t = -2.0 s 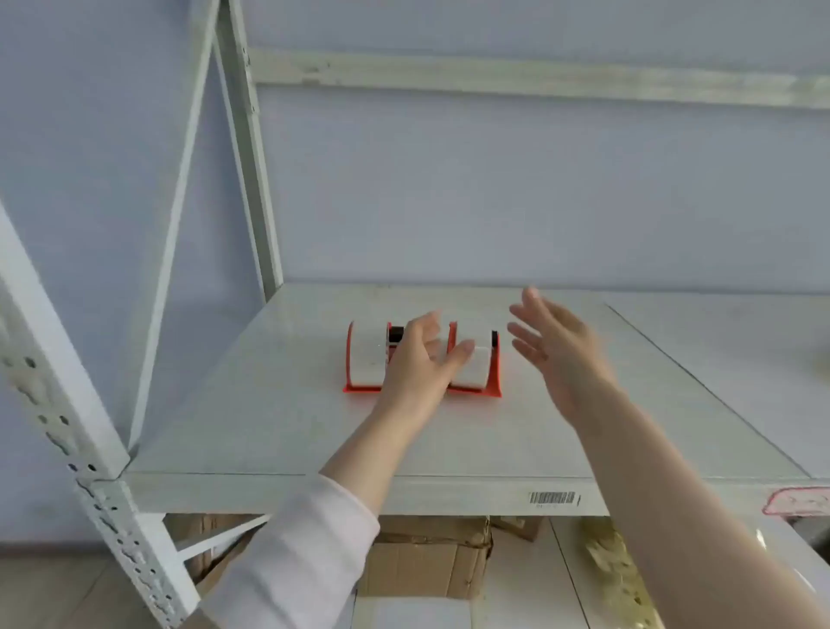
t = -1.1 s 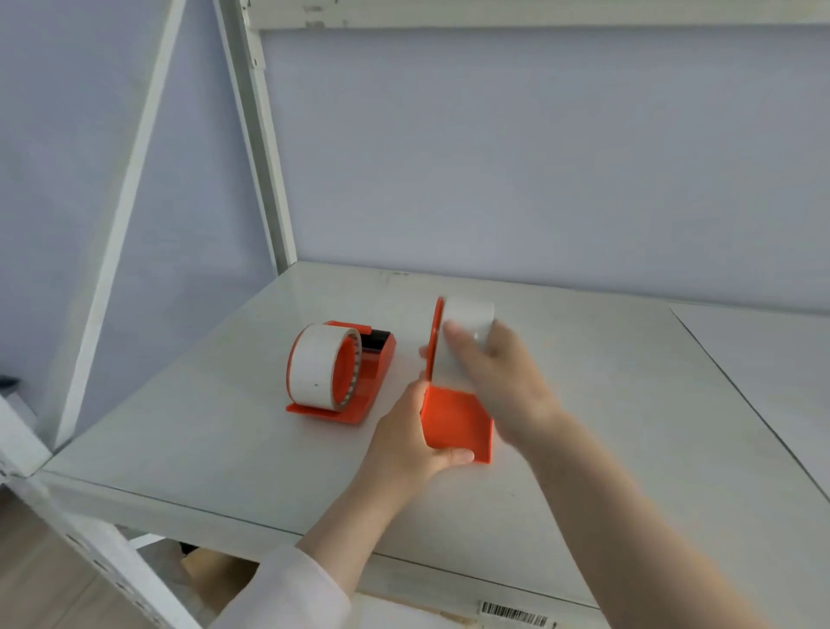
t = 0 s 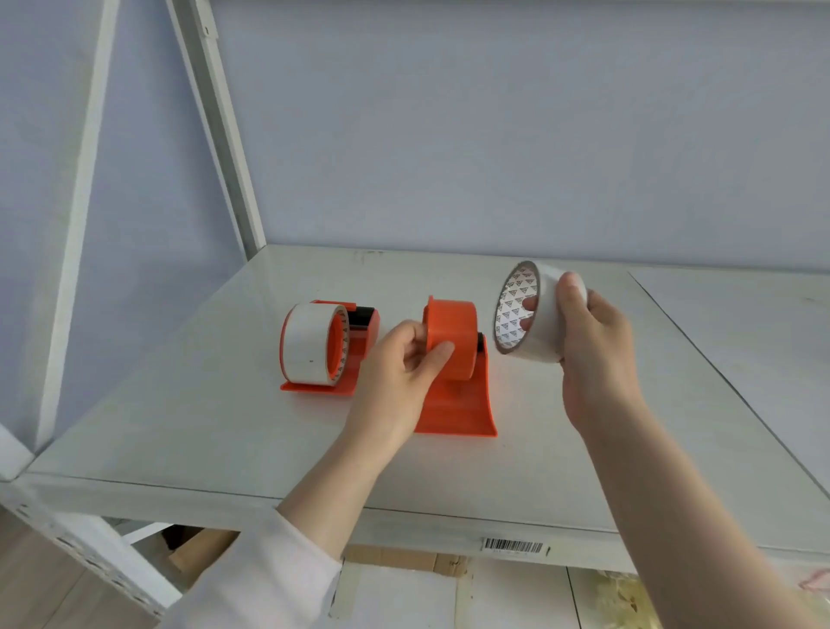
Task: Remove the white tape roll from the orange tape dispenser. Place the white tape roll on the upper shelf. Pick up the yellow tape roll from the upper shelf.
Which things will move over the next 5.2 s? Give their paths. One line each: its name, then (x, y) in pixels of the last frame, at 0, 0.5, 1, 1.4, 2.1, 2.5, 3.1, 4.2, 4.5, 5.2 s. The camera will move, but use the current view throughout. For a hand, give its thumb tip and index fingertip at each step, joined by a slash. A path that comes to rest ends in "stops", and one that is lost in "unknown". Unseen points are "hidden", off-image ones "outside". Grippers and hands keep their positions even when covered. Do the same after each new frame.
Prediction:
white tape roll: (538, 311) (564, 376) outside outside hidden outside outside outside outside outside
left hand: (448, 340)/(444, 344) (472, 369)/(449, 316) outside outside outside outside outside outside outside outside
right hand: (565, 272)/(537, 299) (600, 341)/(595, 360) outside unknown

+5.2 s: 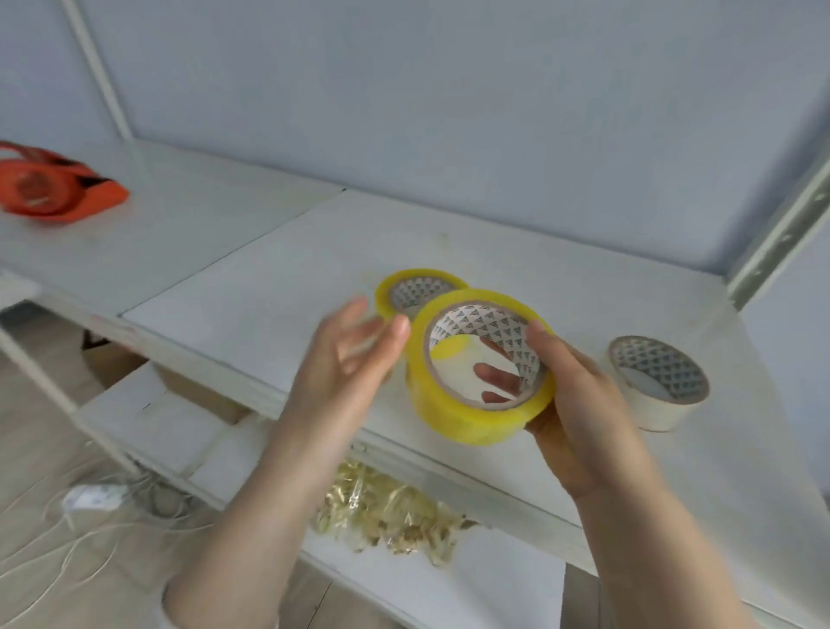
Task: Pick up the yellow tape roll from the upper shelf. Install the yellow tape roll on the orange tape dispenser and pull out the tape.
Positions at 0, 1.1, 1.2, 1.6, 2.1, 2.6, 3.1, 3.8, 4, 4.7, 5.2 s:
yellow tape roll: (480, 366) outside outside outside outside outside outside outside outside outside outside
left hand: (407, 319)/(380, 296) outside outside outside outside outside outside outside outside outside outside
right hand: (525, 323)/(497, 323) (6, 358)/outside outside outside outside outside outside outside outside outside outside

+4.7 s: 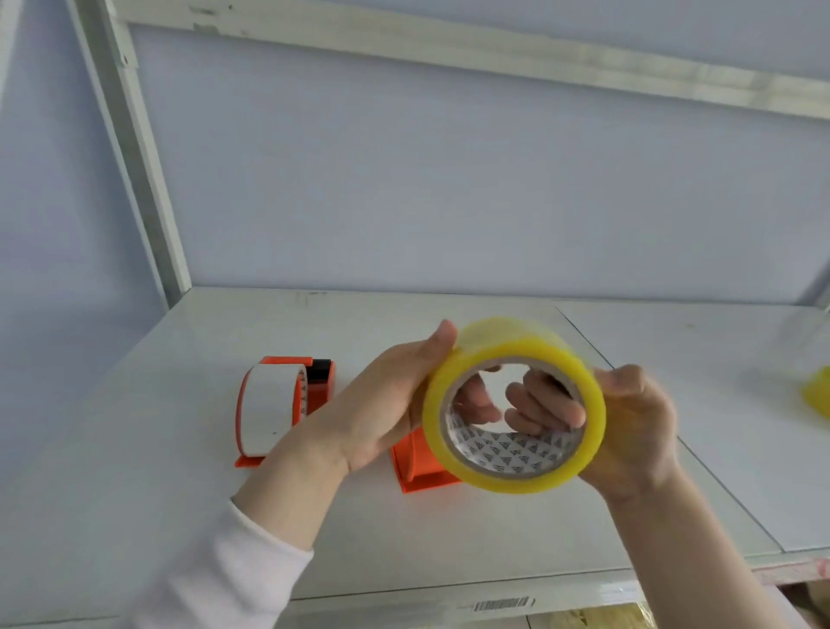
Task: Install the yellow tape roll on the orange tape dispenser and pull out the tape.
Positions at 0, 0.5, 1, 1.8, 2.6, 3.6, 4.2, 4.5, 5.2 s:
orange tape dispenser: (420, 460) (420, 460) (427, 431) (419, 433) (421, 433) (430, 432) stops
yellow tape roll: (514, 406) (538, 381) (471, 402) (477, 428) (453, 413) (429, 421) (436, 425) (437, 427) (437, 432)
left hand: (455, 321)/(498, 384) (524, 367)/(541, 369) (476, 480)/(400, 365) (445, 466)/(409, 408) (454, 500)/(406, 393) (431, 416)/(407, 379) (456, 382)/(418, 358) (451, 394)/(415, 359) (447, 404)/(415, 363)
right hand: (583, 372)/(564, 387) (511, 400)/(492, 390) (482, 371)/(443, 389) (498, 392)/(449, 414) (437, 366)/(425, 385) (429, 379)/(445, 388) (444, 384)/(438, 374) (439, 375)/(441, 377) (456, 374)/(449, 370)

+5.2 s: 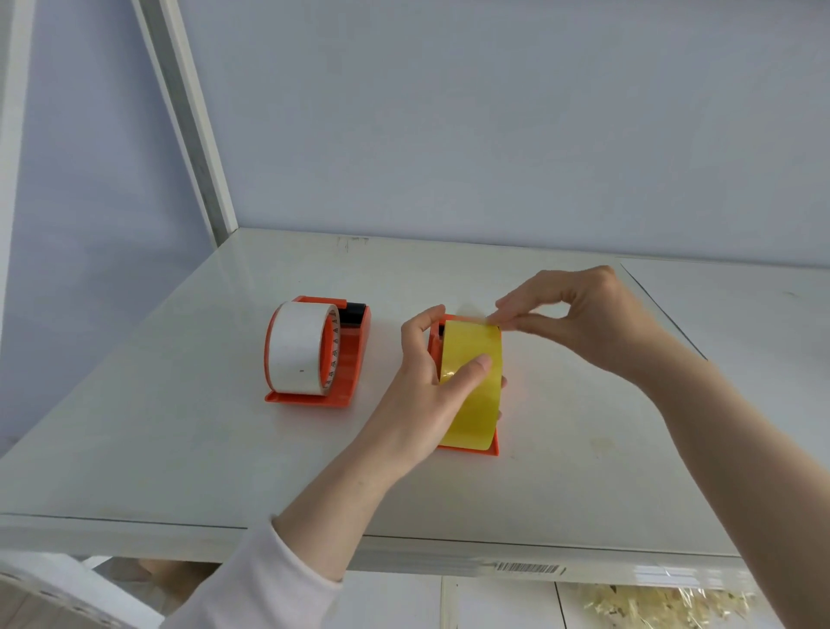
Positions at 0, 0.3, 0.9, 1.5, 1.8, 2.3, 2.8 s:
orange tape dispenser: (464, 388) (462, 385) (462, 385) (458, 383) (461, 385) (468, 379) (493, 373)
yellow tape roll: (471, 385) (468, 390) (468, 385) (469, 388) (461, 394) (469, 393) (495, 408)
left hand: (484, 356)/(452, 310) (487, 365)/(427, 303) (490, 343)/(443, 320) (490, 320)/(485, 358) (474, 356)/(487, 370) (479, 378)/(487, 354) (504, 415)/(503, 371)
right hand: (497, 325)/(489, 319) (510, 286)/(504, 290) (517, 276)/(483, 277) (463, 274)/(463, 284) (514, 290)/(506, 305) (539, 317)/(538, 324) (537, 269)/(538, 280)

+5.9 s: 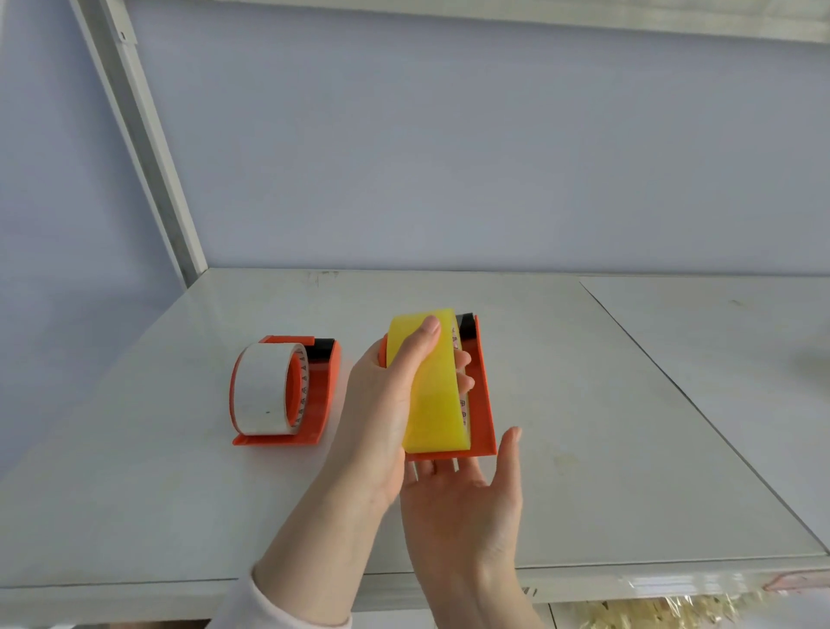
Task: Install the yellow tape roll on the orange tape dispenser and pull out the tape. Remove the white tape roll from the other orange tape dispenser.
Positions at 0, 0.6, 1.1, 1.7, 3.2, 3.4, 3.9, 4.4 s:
orange tape dispenser: (451, 386) (453, 408) (448, 391) (454, 354) (421, 404) stops
yellow tape roll: (428, 381) (453, 402) (455, 386) (436, 339) (442, 392) stops
white tape roll: (270, 388) (270, 388) (270, 388) (270, 388) (270, 388) (272, 386) (284, 338) (337, 342)
orange tape dispenser: (294, 393) (294, 393) (294, 393) (294, 393) (294, 393) (276, 394) (279, 392) (256, 386)
left hand: (441, 319)/(452, 337) (474, 344)/(480, 366) (474, 317)/(484, 343) (438, 267)/(469, 299) (242, 355)/(209, 318) (281, 439)/(254, 344) (303, 451)/(266, 337) (236, 325)/(236, 327)
right hand: (512, 417)/(441, 389) (527, 463)/(506, 449) (473, 395)/(473, 328) (464, 335)/(454, 337) (252, 390)/(288, 369) (245, 395)/(257, 389) (268, 289)/(254, 324) (313, 292)/(318, 330)

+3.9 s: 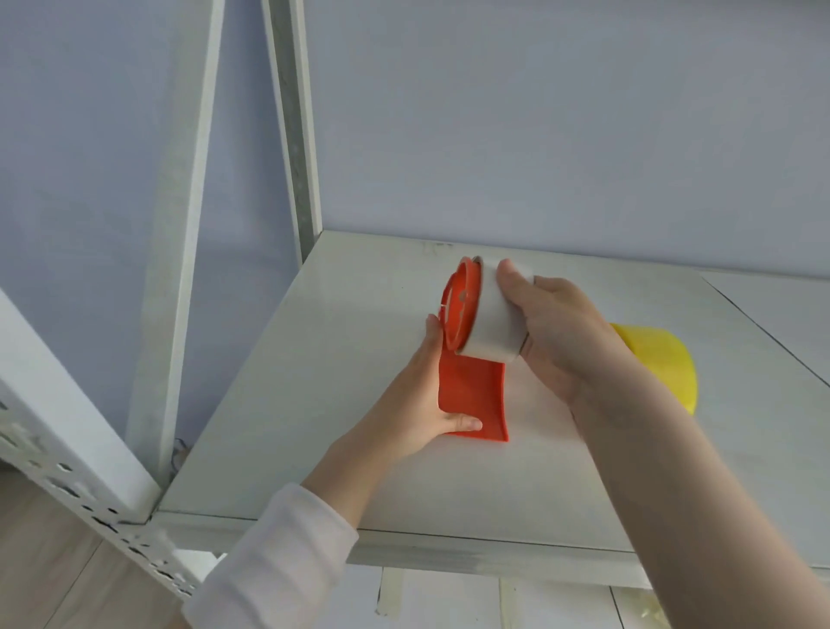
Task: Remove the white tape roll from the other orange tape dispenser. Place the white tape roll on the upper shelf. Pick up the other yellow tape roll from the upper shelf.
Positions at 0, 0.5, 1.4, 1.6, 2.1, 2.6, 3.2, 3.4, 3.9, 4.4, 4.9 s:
white tape roll: (497, 310) (558, 319) (689, 547) outside outside outside outside outside outside outside outside
orange tape dispenser: (471, 363) (471, 355) (476, 379) (476, 379) hidden hidden hidden hidden hidden hidden hidden
left hand: (486, 423)/(442, 306) (463, 293)/(455, 295) (637, 510)/(604, 438) outside outside outside outside outside outside outside outside
right hand: (496, 259)/(467, 294) (545, 266)/(541, 306) (770, 514)/(753, 545) outside unknown

